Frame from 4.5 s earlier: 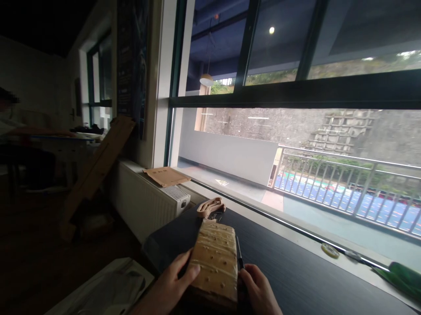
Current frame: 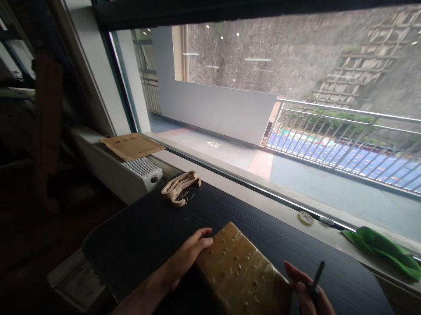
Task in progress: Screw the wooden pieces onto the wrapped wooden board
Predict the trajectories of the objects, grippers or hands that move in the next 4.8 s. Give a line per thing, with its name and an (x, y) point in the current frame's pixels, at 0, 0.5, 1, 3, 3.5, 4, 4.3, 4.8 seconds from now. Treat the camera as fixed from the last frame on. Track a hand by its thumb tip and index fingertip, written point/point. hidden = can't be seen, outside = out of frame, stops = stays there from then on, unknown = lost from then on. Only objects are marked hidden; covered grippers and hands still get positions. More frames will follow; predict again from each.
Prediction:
plastic-wrapped wooden board: (242, 275) (230, 286) (237, 300) (235, 293) stops
black screwdriver: hidden (288, 272) (294, 293) hidden hidden (336, 311) (321, 269) (292, 264)
curved wooden hook with two holes: (179, 184) (179, 184) (179, 184) (177, 186) (179, 179) (259, 257) (267, 242) (255, 252)
left hand: (210, 241)/(216, 233) (201, 255)/(207, 242) (203, 273)/(208, 264) (163, 200)/(167, 193) (163, 199)/(169, 194) (231, 239)/(233, 228) (243, 222)/(244, 222) (236, 229)/(235, 233)

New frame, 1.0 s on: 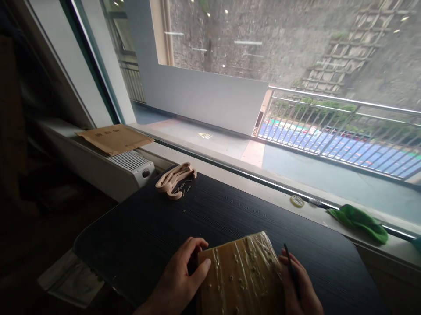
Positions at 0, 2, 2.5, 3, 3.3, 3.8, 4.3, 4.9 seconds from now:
plastic-wrapped wooden board: (241, 278) (239, 272) (239, 272) (239, 272) (239, 272) (239, 272) (239, 272) (243, 288)
black screwdriver: (290, 266) hidden hidden (330, 277) (317, 243) (290, 242) (287, 241) (336, 280)
curved wooden hook with two holes: (174, 176) (170, 178) (170, 169) (262, 240) (268, 225) (257, 233) (257, 234) (281, 257)
left hand: (207, 258)/(211, 249) (159, 192)/(162, 186) (161, 191)/(166, 186) (235, 225)/(236, 215) (244, 208)/(245, 208) (236, 215)/(235, 219) (237, 218)/(236, 221) (239, 245)/(236, 243)

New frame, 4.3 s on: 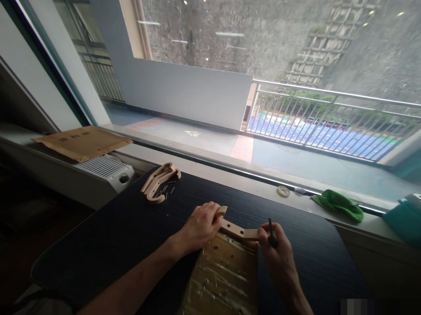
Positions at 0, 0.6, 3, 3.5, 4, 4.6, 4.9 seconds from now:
plastic-wrapped wooden board: (224, 277) (228, 292) (226, 288) stops
black screwdriver: (272, 235) (318, 267) hidden (282, 278) (277, 270) (279, 276) (279, 279)
curved wooden hook with two holes: (241, 232) (266, 252) (240, 311) (240, 265) stops
left hand: (221, 218)/(221, 221) (224, 246)/(222, 244) (194, 309)/(208, 282) (203, 268)/(213, 248) (204, 264)/(214, 246) (204, 266)/(212, 244) (203, 264)/(211, 243)
right hand: (259, 228)/(261, 234) (291, 250)/(292, 253) unknown

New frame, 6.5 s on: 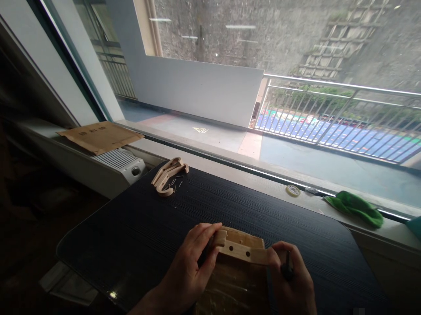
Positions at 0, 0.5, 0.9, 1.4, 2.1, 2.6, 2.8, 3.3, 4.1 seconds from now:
black screwdriver: (287, 267) (286, 268) (284, 264) (283, 265) (283, 265) (287, 252) (293, 246) (283, 239) hidden
curved wooden hook with two holes: (247, 254) (247, 254) (246, 251) (246, 250) (247, 250) (250, 242) (253, 234) (247, 238) (242, 244)
left hand: (214, 248)/(222, 228) (215, 248)/(224, 229) (215, 244)/(223, 224) (215, 244)/(223, 225) (215, 243)/(222, 223) (219, 236)/(225, 218) (223, 227)/(227, 210) (216, 232)/(222, 217) (210, 241)/(216, 226)
right hand: (269, 250)/(271, 253) (270, 248)/(272, 252) (267, 245)/(269, 250) (268, 245)/(270, 250) (267, 246)/(268, 250) (271, 238)/(273, 243) (275, 230)/(277, 235) (266, 231)/(269, 233) (260, 240)/(264, 247)

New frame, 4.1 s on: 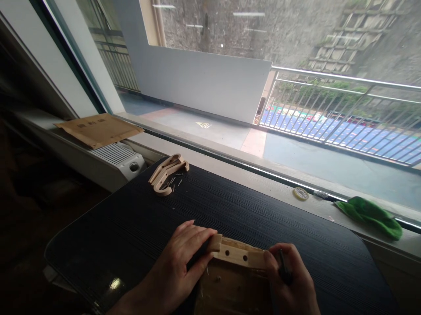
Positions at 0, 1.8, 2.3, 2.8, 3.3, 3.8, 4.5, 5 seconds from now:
black screwdriver: hidden hidden (277, 262) (276, 262) (278, 255) (290, 238) (297, 240) (280, 259)
curved wooden hook with two holes: (245, 257) hidden (244, 256) (254, 258) (253, 258) (259, 253) (255, 247) (245, 259)
small metal screw: hidden hidden (240, 234) (243, 246) (245, 257) (249, 243) (256, 219) (245, 232)
left hand: (209, 252)/(216, 235) (188, 174)/(186, 169) (242, 225)/(246, 227) (246, 257)/(245, 266) (245, 255)/(241, 262) (249, 250)/(247, 261) (255, 217)/(257, 215) (243, 228)/(250, 229)

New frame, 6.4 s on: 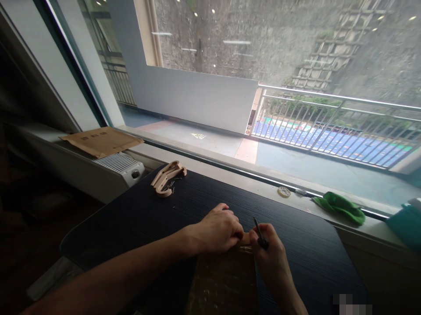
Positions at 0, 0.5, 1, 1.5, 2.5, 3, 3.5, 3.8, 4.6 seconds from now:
black screwdriver: (260, 234) (272, 241) (261, 247) (260, 247) (246, 223) (248, 222) (249, 222) (246, 225) (250, 219)
right hand: (252, 231)/(252, 235) (268, 247)/(264, 237) (259, 247)/(249, 252) (259, 245)/(250, 254) (259, 219)/(252, 235) (259, 221)/(249, 231) (259, 220)/(247, 222) (253, 219)/(254, 228) (259, 220)/(255, 226)

